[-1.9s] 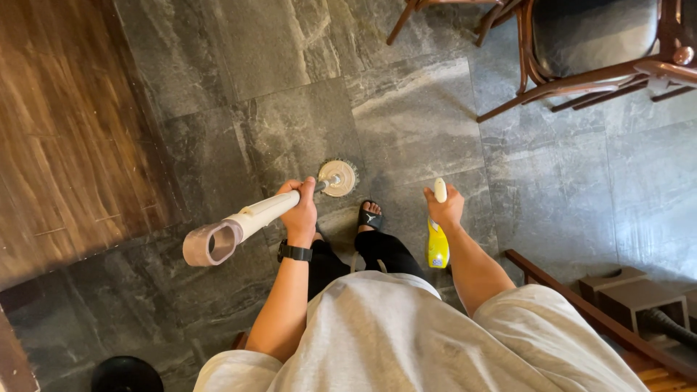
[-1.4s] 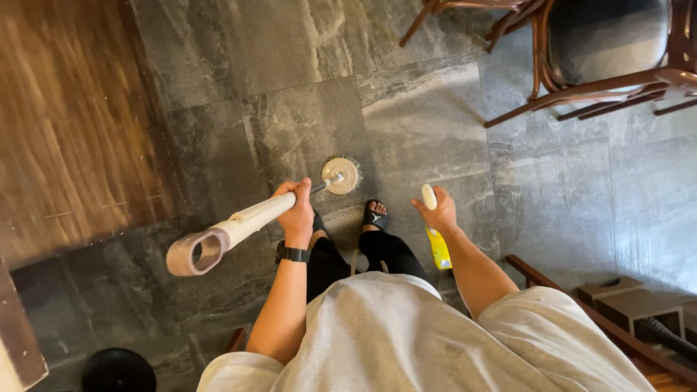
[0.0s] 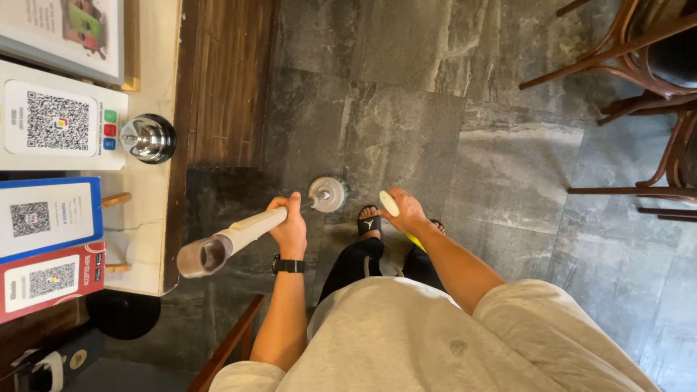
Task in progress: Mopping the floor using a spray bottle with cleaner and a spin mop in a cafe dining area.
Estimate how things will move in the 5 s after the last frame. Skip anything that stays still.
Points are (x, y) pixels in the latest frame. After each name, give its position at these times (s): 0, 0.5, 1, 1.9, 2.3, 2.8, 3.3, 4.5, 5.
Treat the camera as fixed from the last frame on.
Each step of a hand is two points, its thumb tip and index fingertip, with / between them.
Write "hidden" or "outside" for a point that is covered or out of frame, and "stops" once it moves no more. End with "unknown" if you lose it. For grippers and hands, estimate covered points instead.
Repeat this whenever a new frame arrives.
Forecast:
spin mop with cream handle: (272, 217) (318, 196) (364, 186) (633, 143) (683, 138) outside outside (455, 110) (519, 165)
yellow cleaner spray bottle: (405, 226) (444, 240) (466, 253) outside outside outside outside hidden hidden
left hand: (296, 195)/(293, 209) (349, 178)/(342, 193) (397, 173)/(388, 183) (665, 141)/(647, 150) outside outside (683, 104)/(670, 105) (461, 121)/(449, 125) (508, 175)/(506, 175)
right hand: (378, 211)/(388, 196) (430, 212)/(442, 209) (467, 222)/(479, 221) outside outside outside outside (487, 104)/(496, 110) (583, 167)/(584, 179)

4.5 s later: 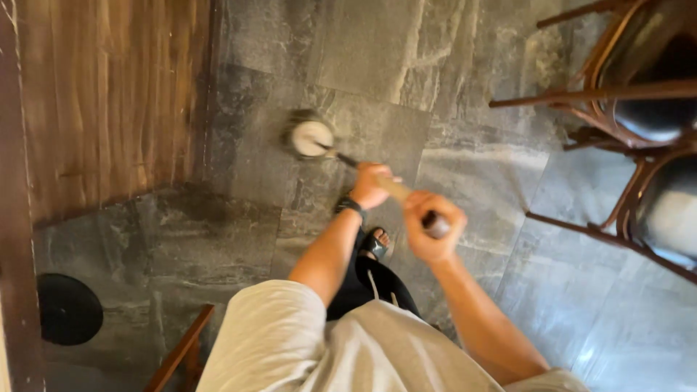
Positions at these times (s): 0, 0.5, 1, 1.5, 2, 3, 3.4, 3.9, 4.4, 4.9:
spin mop with cream handle: (386, 184) (451, 249) (316, 228) (381, 256) (386, 277) (597, 279) (636, 297) (664, 284) (670, 306) (599, 299)
left hand: (400, 181)/(387, 183) (448, 240)/(446, 239) (324, 223)/(321, 223) (396, 247)/(391, 244) (394, 268)/(390, 264) (570, 254)/(564, 256) (601, 276)/(595, 278) (633, 264)/(624, 268) (631, 291)/(627, 288) (558, 281)/(554, 280)
right hand: (409, 205)/(417, 216) (504, 297)/(503, 309) (366, 253)/(368, 256) (390, 295)/(391, 309) (415, 322)/(417, 337) (645, 350)/(657, 365) outside outside outside outside

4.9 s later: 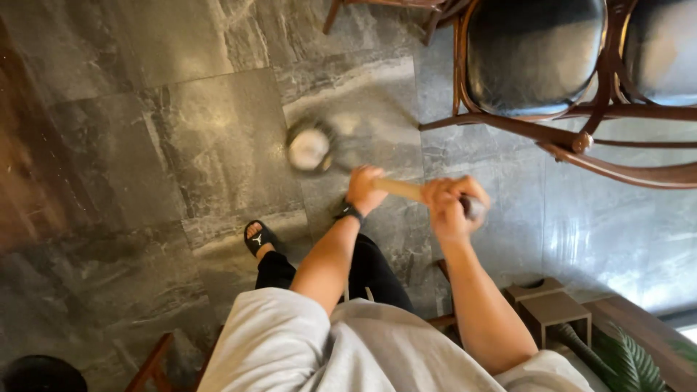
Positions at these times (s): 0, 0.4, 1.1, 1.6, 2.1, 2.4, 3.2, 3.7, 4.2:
spin mop with cream handle: (387, 185) (423, 225) (409, 240) (284, 262) (352, 146) (363, 97) (321, 61) (334, 146) (239, 308)
yellow cleaner spray bottle: hidden hidden hidden outside outside outside (487, 2) (383, 252) (298, 352)
left hand: (384, 182)/(379, 183) (426, 219)/(418, 220) (406, 230)/(400, 228) (319, 259)/(298, 244) (364, 179)/(342, 173) (389, 135)/(383, 135) (334, 92)/(344, 93) (323, 176)/(326, 168) (237, 350)/(263, 311)
right hand: (439, 197)/(443, 206) (461, 262)/(467, 273) (461, 274)/(464, 283) (393, 256)/(416, 233) outside outside outside (405, 320)/(426, 317) outside

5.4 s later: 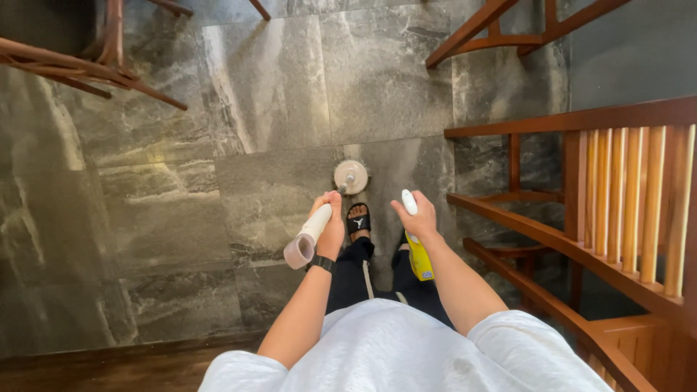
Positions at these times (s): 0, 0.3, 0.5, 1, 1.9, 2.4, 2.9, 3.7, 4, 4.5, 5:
spin mop with cream handle: (322, 215) (337, 210) (348, 207) (351, 209) (357, 213) (371, 217) (377, 233) (388, 240) (399, 242) (451, 261) (485, 255)
yellow cleaner spray bottle: (417, 244) (422, 250) (428, 251) (432, 255) (432, 257) (457, 253) (471, 253) (476, 243) (490, 247) outside outside
left hand: (337, 195)/(339, 198) (351, 195)/(347, 198) (362, 193)/(356, 197) (367, 197)/(361, 201) (375, 200)/(368, 203) (392, 209)/(383, 212) (403, 221)/(395, 222) (416, 229)/(410, 233) (431, 236)/(418, 232) (492, 258)/(467, 254) (521, 257)/(499, 255)
right hand: (395, 200)/(407, 203) (403, 206)/(418, 209) (411, 209)/(425, 214) (417, 218)/(432, 218) (426, 224)/(438, 227) (464, 235)/(480, 230) (465, 251)/(475, 243) (460, 240)/(475, 231) (479, 238)/(492, 229) outside outside

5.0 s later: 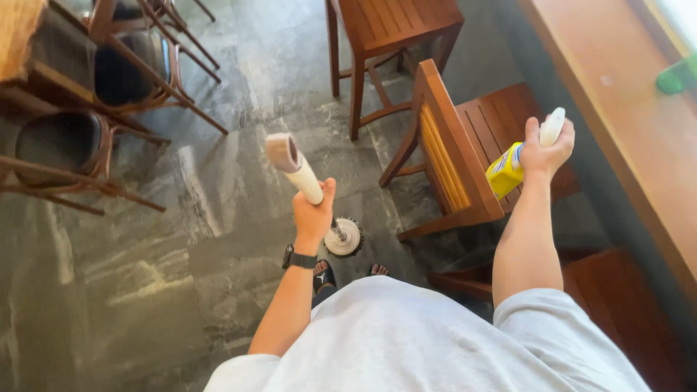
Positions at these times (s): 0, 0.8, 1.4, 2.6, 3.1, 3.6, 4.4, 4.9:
spin mop with cream handle: (313, 192) (330, 122) (307, 85) (288, 159) (357, 176) (307, 239) (360, 203) (305, 241)
yellow cleaner spray bottle: (519, 160) (505, 177) stops
left hand: (332, 184)/(329, 194) (351, 142)/(348, 139) (326, 103)/(319, 107) (306, 174)/(302, 174) (381, 184)/(376, 186) (325, 250)/(319, 247) (375, 211)/(374, 211) (324, 244)/(321, 247)
right hand: (530, 119)/(549, 118) (315, 111)/(328, 84) (305, 63)/(305, 72) (297, 136)/(300, 141) (331, 166)/(339, 171) (320, 228)/(320, 229) (357, 182)/(363, 189) (310, 230)/(314, 235)

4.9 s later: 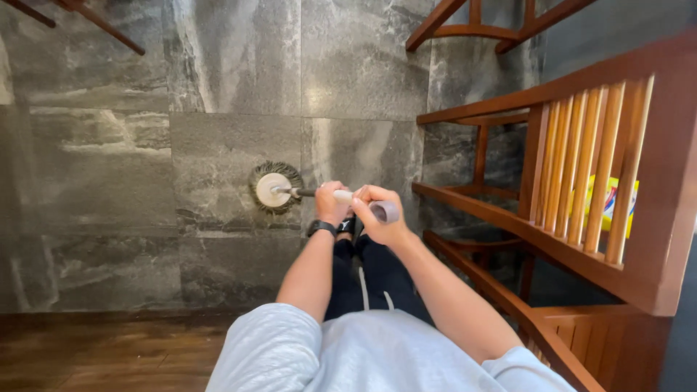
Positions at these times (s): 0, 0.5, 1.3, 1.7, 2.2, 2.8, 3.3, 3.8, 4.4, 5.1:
spin mop with cream handle: (338, 195) (424, 202) (395, 242) (393, 333) (381, 379) outside outside outside outside outside
yellow cleaner spray bottle: (606, 206) (606, 206) (626, 204) (624, 178) outside (426, 385) outside outside outside outside
left hand: (352, 196)/(347, 197) (430, 203)/(430, 202) (423, 238)/(413, 250) (420, 315)/(413, 330) (405, 367)/(397, 382) outside outside outside outside outside
right hand: (361, 200)/(365, 209) (421, 217)/(432, 216) (691, 222)/outside (660, 195)/(681, 201) outside outside outside outside outside outside

